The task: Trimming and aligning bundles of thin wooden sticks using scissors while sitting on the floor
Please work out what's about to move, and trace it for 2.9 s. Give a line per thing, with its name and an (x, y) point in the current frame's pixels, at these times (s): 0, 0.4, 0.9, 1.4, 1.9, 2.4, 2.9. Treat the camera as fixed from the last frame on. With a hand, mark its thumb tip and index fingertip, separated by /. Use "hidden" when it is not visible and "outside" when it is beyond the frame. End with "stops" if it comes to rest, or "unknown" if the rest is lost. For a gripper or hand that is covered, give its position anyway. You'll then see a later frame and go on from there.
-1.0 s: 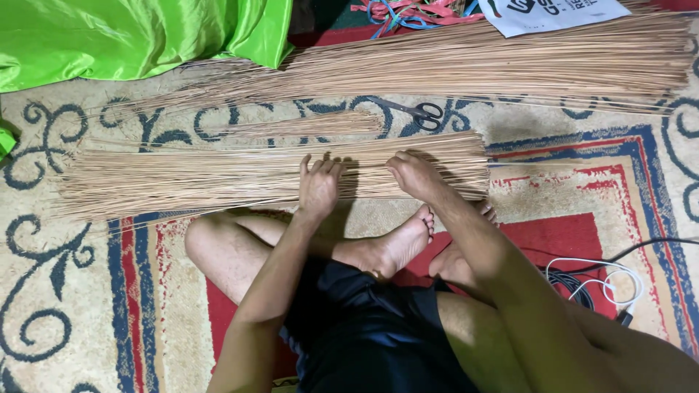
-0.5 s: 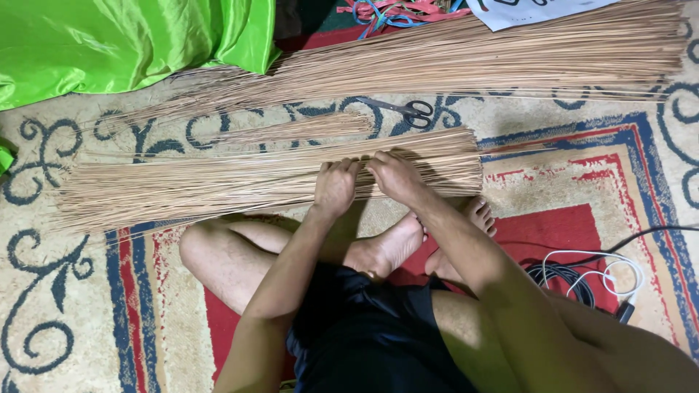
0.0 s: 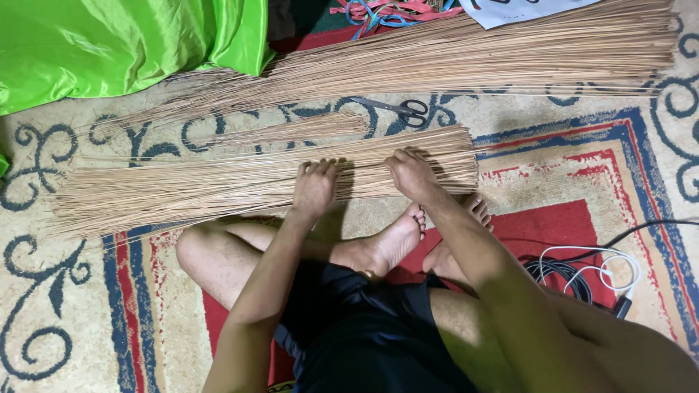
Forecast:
medium bundle of trimmed thin wooden sticks: (271, 183) (270, 184) (268, 185) (267, 175) (255, 172) (247, 179) (235, 182)
left hand: (335, 179)/(337, 172) (328, 182)/(336, 179) (331, 181)/(333, 176) (343, 186)/(337, 159) (342, 191)/(335, 153) (337, 192)/(329, 149) (334, 197)/(326, 152)
right hand: (387, 167)/(388, 166) (402, 171)/(397, 165) (401, 171)/(401, 170) (455, 139)/(476, 131) (444, 142)/(467, 140) (456, 148)/(476, 152) (425, 134)/(444, 125)

